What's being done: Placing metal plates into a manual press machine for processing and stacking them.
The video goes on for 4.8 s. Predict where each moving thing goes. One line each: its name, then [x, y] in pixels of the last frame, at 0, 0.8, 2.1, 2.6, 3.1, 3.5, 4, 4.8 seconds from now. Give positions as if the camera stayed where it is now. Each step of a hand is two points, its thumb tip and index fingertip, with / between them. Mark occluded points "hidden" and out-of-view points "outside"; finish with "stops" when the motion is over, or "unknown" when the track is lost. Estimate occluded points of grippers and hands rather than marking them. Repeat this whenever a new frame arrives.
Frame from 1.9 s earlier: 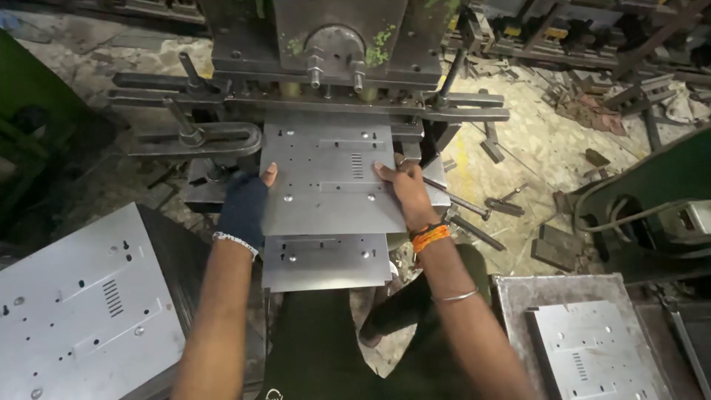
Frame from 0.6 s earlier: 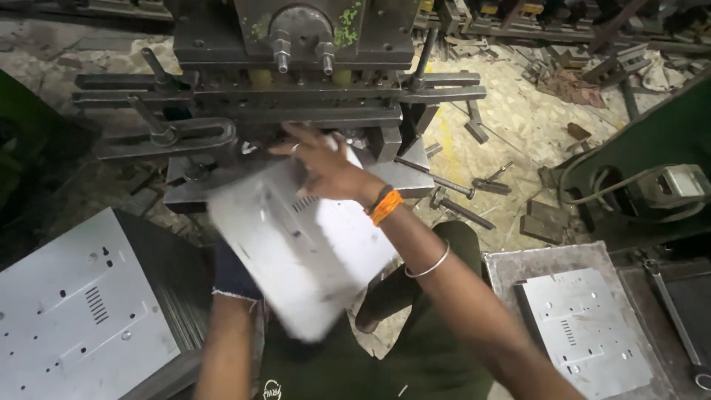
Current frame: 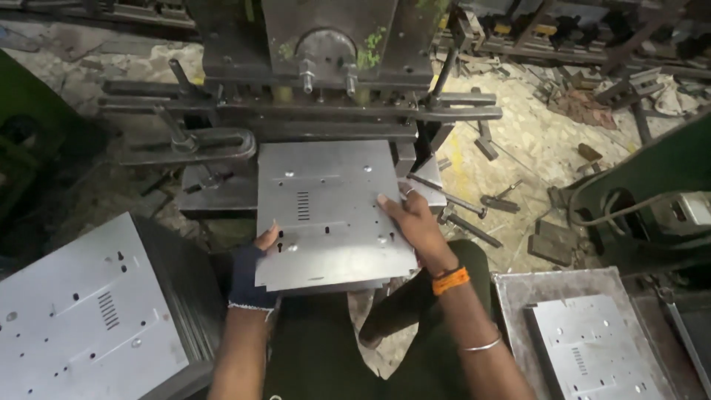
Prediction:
perforated metal plate: [331, 213] [327, 174] [329, 192] [327, 264] stops
perforated metal plate: [72, 322] [72, 322] [72, 322] [61, 319] [37, 323] [151, 245] [323, 202] [325, 169]
left hand: [273, 225]/[282, 215] [273, 169]/[269, 179] [271, 193]/[260, 185] [20, 338]/outside outside [111, 285]/[102, 254] [286, 220]/[286, 213] [278, 170]/[269, 169]
right hand: [382, 196]/[389, 186] [376, 158]/[384, 153] [379, 181]/[386, 164] [154, 328]/[162, 286] [115, 322]/[156, 267] [235, 250]/[238, 230] [380, 200]/[376, 190] [376, 168]/[377, 162]

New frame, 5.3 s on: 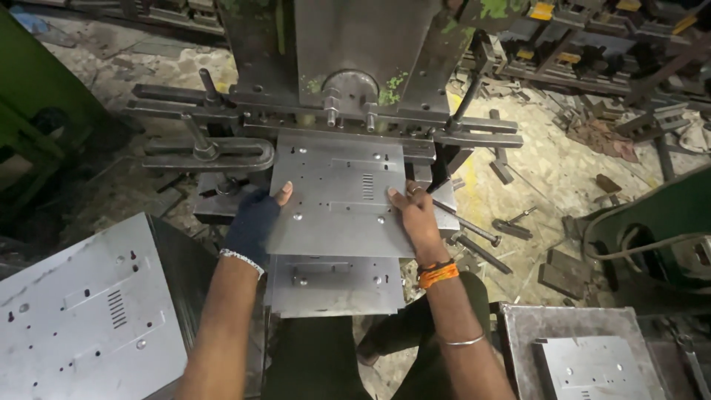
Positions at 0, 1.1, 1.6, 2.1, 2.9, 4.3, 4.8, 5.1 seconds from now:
perforated metal plate: [339, 193] [345, 226] [345, 193] [338, 201] [291, 275] stops
perforated metal plate: [78, 320] [78, 320] [78, 320] [78, 320] [91, 316] [353, 197] [346, 194] [345, 192]
left hand: [291, 187]/[284, 195] [301, 224]/[319, 224] [289, 161]/[292, 160] [242, 202]/[244, 200] outside/[23, 377] [311, 192]/[310, 188] [298, 186]/[288, 183] [294, 182]/[296, 181]
right hand: [389, 189]/[391, 182] [400, 213]/[424, 194] [398, 184]/[397, 178] [394, 190]/[395, 182] [129, 337]/[187, 282] [404, 184]/[404, 191] [394, 179]/[391, 182] [390, 178]/[398, 185]

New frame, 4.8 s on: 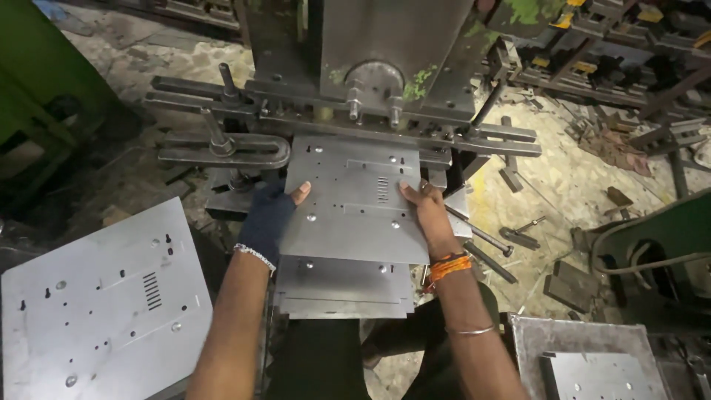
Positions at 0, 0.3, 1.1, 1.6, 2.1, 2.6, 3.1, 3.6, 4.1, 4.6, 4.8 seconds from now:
perforated metal plate: [354, 197] [354, 195] [325, 234] [347, 274] [360, 246] [360, 196] [354, 198] [348, 214] [354, 281] stops
perforated metal plate: [109, 306] [109, 306] [109, 306] [109, 306] [109, 306] [109, 306] [109, 306] [109, 306] [108, 309] [340, 236] [359, 198]
left hand: [307, 186]/[297, 184] [303, 182]/[304, 182] [356, 287]/[342, 253] [329, 276]/[318, 251] [322, 269]/[328, 269] [302, 185]/[312, 189] [290, 184]/[298, 186] [265, 188]/[262, 178] [258, 191]/[260, 184] [266, 214]/[245, 198] [317, 201]/[304, 189]
right hand: [403, 183]/[398, 186] [399, 182]/[406, 189] [371, 200]/[368, 173] [335, 212]/[301, 189] [396, 222]/[407, 197] [415, 192]/[418, 184] [406, 194]/[411, 182] [400, 214]/[410, 205] [268, 269]/[265, 239] [403, 244]/[407, 223] [415, 206]/[416, 192]

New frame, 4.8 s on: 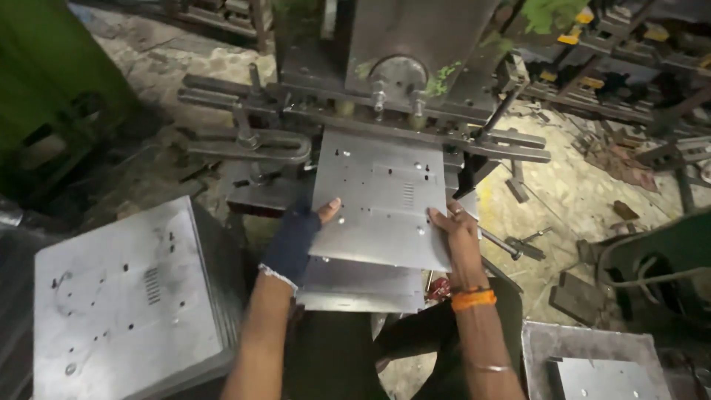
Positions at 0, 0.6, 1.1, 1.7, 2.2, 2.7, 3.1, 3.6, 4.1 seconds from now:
perforated metal plate: [380, 200] [380, 192] [379, 193] [369, 258] [398, 213] [386, 194] [388, 193] [363, 253] [363, 253]
left hand: [337, 202]/[323, 191] [324, 190]/[324, 188] [319, 189]/[327, 190] [291, 232]/[328, 231] [339, 213]/[344, 209] [322, 191]/[324, 196] [323, 190]/[325, 188] [174, 256]/[158, 243] [108, 337]/[83, 320]
right hand: [431, 212]/[431, 199] [427, 201]/[433, 195] [413, 190]/[428, 178] [355, 246]/[355, 181] [443, 208]/[453, 210] [428, 186]/[426, 186] [429, 188]/[428, 181] [336, 258]/[328, 234] [170, 306]/[207, 257]

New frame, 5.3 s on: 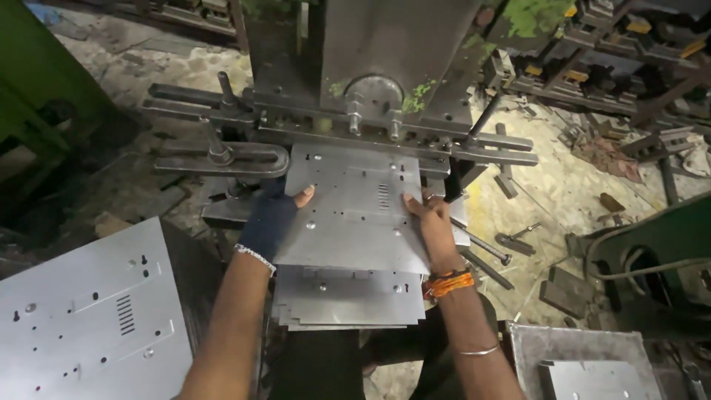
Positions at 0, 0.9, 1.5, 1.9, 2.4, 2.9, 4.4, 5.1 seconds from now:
perforated metal plate: [353, 207] [346, 271] [359, 204] [354, 203] [353, 204] [348, 300] stops
perforated metal plate: [87, 324] [87, 324] [87, 324] [87, 324] [87, 324] [87, 324] [351, 219] [351, 204]
left hand: [313, 191]/[284, 165] [268, 243]/[311, 248] [311, 186]/[318, 185] [315, 183]/[296, 155] [313, 187]/[296, 179] [117, 269]/[79, 266] [310, 217]/[305, 207] [312, 190]/[301, 181]
right hand: [406, 198]/[409, 191] [322, 264]/[325, 200] [414, 189]/[413, 189] [407, 183]/[403, 182] [402, 183]/[403, 174] [219, 281]/[235, 260] [405, 223]/[403, 212] [404, 203]/[402, 202]

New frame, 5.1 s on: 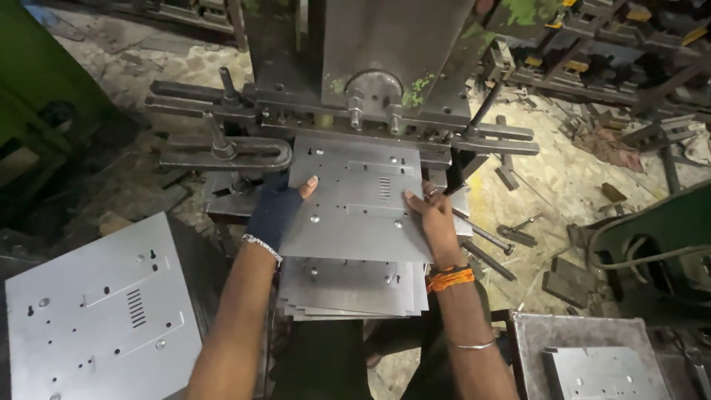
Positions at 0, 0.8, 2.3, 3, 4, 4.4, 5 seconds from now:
perforated metal plate: [355, 197] [354, 267] [357, 198] [331, 254] stops
perforated metal plate: [101, 317] [101, 317] [101, 317] [113, 316] [77, 315] [235, 288] [362, 197]
left hand: [316, 183]/[305, 175] [272, 215]/[322, 213] [315, 174]/[309, 166] [50, 303]/[26, 333] [80, 295]/[92, 298] [218, 289]/[222, 279] [319, 188]/[310, 187]
right hand: [408, 195]/[407, 194] [337, 236]/[333, 176] [411, 182]/[418, 177] [149, 306]/[170, 286] [104, 313]/[143, 268] [299, 264]/[301, 235] [413, 186]/[408, 182]

